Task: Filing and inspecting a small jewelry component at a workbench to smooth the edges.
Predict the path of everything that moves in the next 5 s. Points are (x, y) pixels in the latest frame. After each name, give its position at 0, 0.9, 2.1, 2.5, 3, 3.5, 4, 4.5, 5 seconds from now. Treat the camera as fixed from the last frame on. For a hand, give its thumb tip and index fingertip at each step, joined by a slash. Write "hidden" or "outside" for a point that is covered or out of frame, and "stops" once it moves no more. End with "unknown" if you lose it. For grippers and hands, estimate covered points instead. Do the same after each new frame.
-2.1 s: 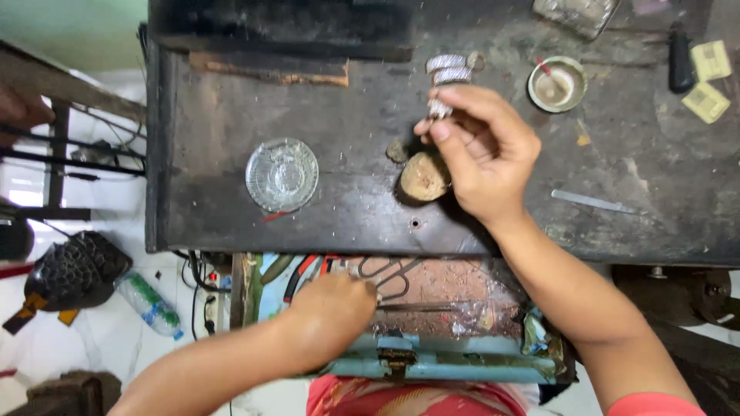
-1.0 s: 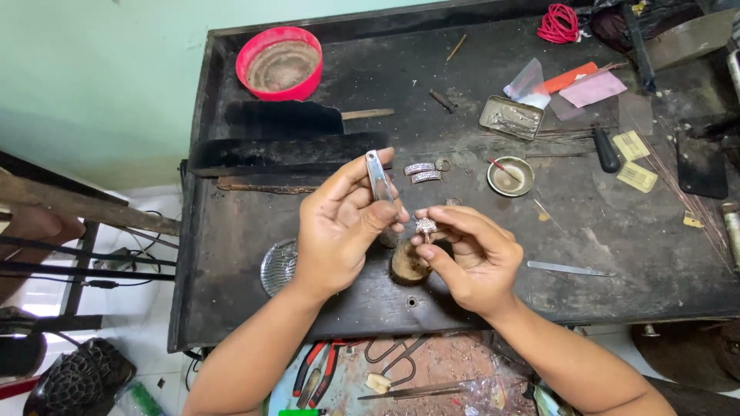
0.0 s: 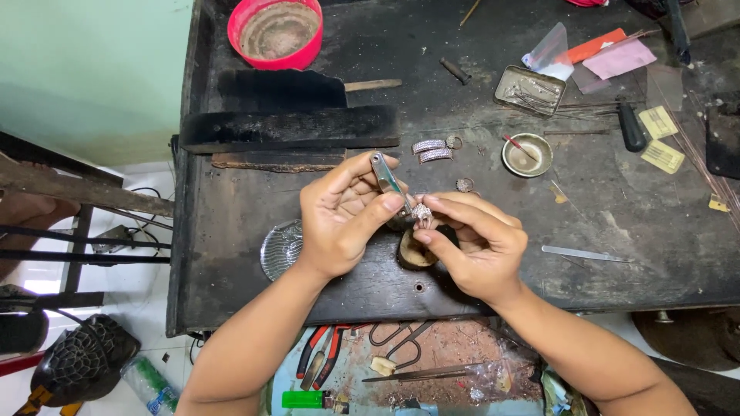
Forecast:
right hand: (415, 229)/(429, 198) (414, 229)/(426, 201) (415, 228)/(429, 207) (413, 229)/(427, 210) (412, 231)/(425, 213) (412, 233)/(427, 212) stops

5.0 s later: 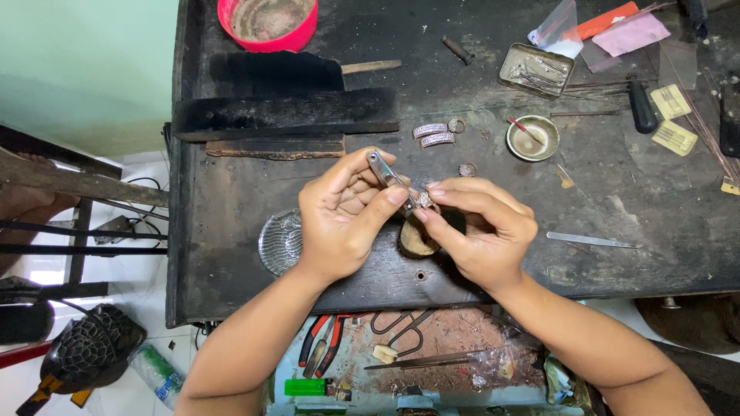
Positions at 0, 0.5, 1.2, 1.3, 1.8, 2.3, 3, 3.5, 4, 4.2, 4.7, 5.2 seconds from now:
left hand: (401, 188)/(392, 158) (399, 188)/(393, 162) (389, 180)/(383, 158) (393, 184)/(385, 158) (399, 189)/(390, 159) (399, 186)/(391, 159) (393, 178)/(391, 164) (395, 185)/(389, 156) (397, 186)/(390, 158) (397, 187)/(390, 158) (396, 184)/(392, 162) (387, 176)/(387, 158)

